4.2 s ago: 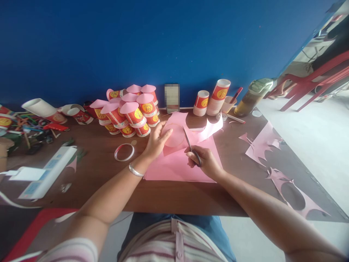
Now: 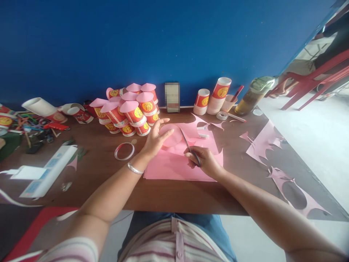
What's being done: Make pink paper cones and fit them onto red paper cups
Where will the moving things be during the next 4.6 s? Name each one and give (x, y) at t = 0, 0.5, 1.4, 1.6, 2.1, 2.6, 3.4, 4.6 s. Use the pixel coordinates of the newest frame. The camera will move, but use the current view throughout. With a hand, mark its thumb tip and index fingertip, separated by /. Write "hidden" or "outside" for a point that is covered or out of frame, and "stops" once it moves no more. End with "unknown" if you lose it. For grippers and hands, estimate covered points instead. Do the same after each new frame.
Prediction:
pink paper sheet with cut-out holes: (200, 138) (199, 138) (200, 139) (200, 138) (200, 138) (200, 139) (198, 142) (190, 149)

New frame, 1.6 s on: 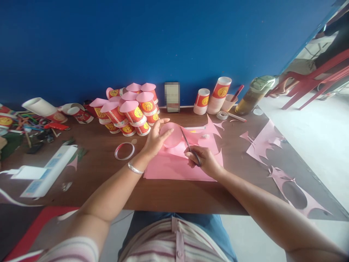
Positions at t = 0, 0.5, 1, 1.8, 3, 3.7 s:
pink paper sheet with cut-out holes: (200, 138) (200, 138) (200, 139) (198, 142) (190, 149) (195, 144)
right hand: (184, 152)/(187, 158) (184, 152)/(187, 158) (183, 152)/(186, 156) (185, 151)/(187, 158) (184, 151)/(188, 154) (190, 155)/(186, 147)

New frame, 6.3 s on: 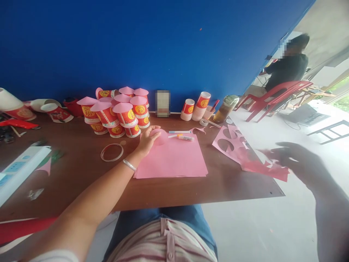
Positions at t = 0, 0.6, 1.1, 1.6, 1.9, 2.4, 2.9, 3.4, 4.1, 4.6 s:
black-handled scissors: hidden (208, 126) (197, 133) (188, 138) (183, 141) (182, 146) stops
pink paper circle: (160, 137) (162, 132) (163, 133) (162, 135) (166, 139) (165, 141) stops
left hand: (160, 132)/(159, 128) (160, 131)/(157, 126) (162, 131)/(159, 128) (163, 132)/(159, 129) (168, 135)/(165, 134) (166, 137)/(167, 138) (169, 139)/(170, 139) stops

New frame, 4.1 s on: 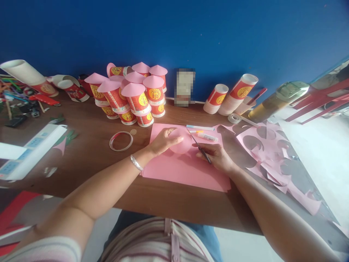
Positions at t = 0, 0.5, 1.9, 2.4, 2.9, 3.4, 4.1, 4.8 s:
black-handled scissors: (200, 148) (200, 149) (209, 140) stops
pink paper circle: (181, 140) (180, 141) (192, 143) (194, 142) (184, 134) (188, 143) (184, 136) (189, 143)
left hand: (186, 138)/(186, 137) (186, 139)/(185, 138) (188, 134)/(185, 143) (189, 140)/(186, 122) (186, 133)/(185, 132) (190, 141)/(186, 144) (187, 135)/(186, 134) (192, 143)/(187, 144)
right hand: (195, 155)/(191, 147) (195, 154)/(190, 148) (197, 148)/(202, 143) (200, 147)/(203, 144) (202, 143)/(200, 140) (196, 147)/(199, 139) (196, 147)/(200, 140) (196, 144)/(201, 138)

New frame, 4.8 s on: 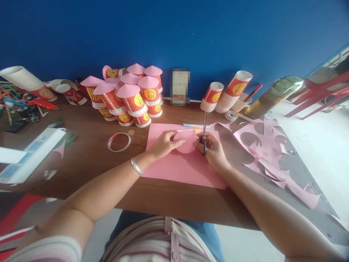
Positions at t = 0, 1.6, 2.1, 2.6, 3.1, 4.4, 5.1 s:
black-handled scissors: (204, 137) (198, 148) (198, 148) (197, 148) (197, 148) (205, 151) (199, 154)
pink paper circle: (185, 142) hidden (179, 134) (179, 134) (179, 134) (178, 130) (173, 144)
right hand: (192, 142)/(197, 137) (196, 154)/(192, 151) (196, 155)/(191, 151) (197, 155)/(191, 151) (197, 155)/(191, 150) (215, 154)/(204, 142) (208, 136)/(204, 132)

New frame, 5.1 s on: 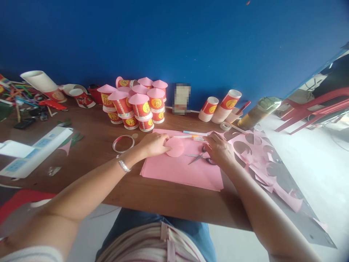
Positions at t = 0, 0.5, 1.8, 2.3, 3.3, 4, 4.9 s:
glue stick: (204, 140) (200, 134) (189, 142) (193, 140) (191, 142) (191, 143) (195, 144)
left hand: (170, 149)/(168, 143) (176, 140)/(175, 136) (182, 140)/(178, 142) (186, 145)/(184, 142) (189, 145)/(186, 142) (187, 146)/(185, 143) (189, 152)/(188, 141)
right hand: (205, 143)/(202, 139) (203, 138)/(200, 136) (194, 145)/(192, 143) (199, 141)/(196, 140) (198, 141)/(197, 151) (196, 145)/(194, 148) (199, 144)/(198, 144)

